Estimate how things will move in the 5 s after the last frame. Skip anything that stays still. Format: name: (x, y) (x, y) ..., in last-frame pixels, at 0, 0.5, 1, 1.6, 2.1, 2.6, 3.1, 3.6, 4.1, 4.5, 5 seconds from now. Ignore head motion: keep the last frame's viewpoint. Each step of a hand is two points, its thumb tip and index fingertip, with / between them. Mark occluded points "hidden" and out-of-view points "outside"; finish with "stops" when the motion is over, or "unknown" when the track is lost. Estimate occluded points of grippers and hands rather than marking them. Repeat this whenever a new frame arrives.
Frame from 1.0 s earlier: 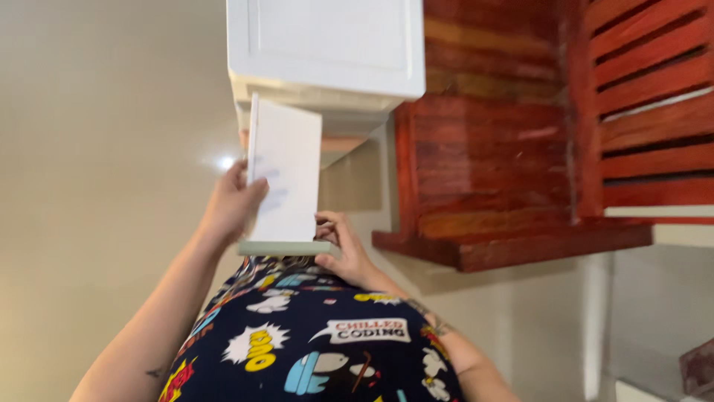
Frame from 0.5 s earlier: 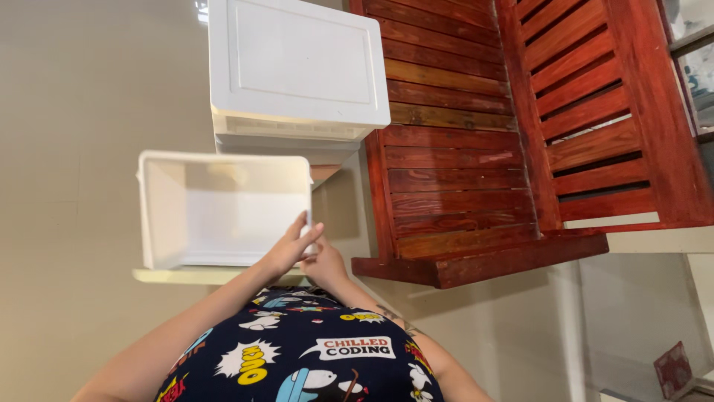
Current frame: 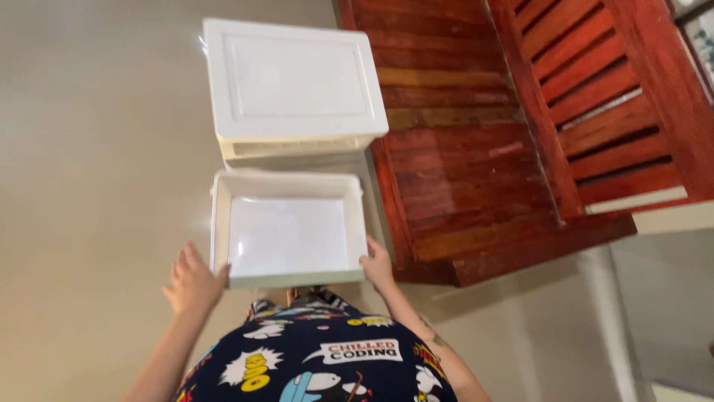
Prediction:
white plastic drawer with green front: (289, 229) (300, 198) (299, 181) (298, 180) (300, 176) (303, 170) (295, 170) (298, 160) hidden hidden hidden
left hand: (230, 263)/(188, 238) (262, 257)/(234, 225) (250, 216)/(227, 208) (250, 185)/(214, 176) (246, 175)/(222, 166) (235, 167)/(221, 156) (176, 204)/(214, 182) (181, 164)/(207, 146) (180, 132)/(213, 118) (192, 187)/(215, 198) (216, 194)/(248, 187)
right hand: (363, 255)/(362, 233) (378, 217)/(379, 195) (373, 198)/(373, 178) (368, 182)/(370, 156) (368, 173)/(369, 149) (369, 157)/(371, 134) (370, 154)/(370, 149) (393, 140)/(394, 129) (386, 119)/(371, 111) (358, 147)/(341, 160) (348, 156)/(325, 162)

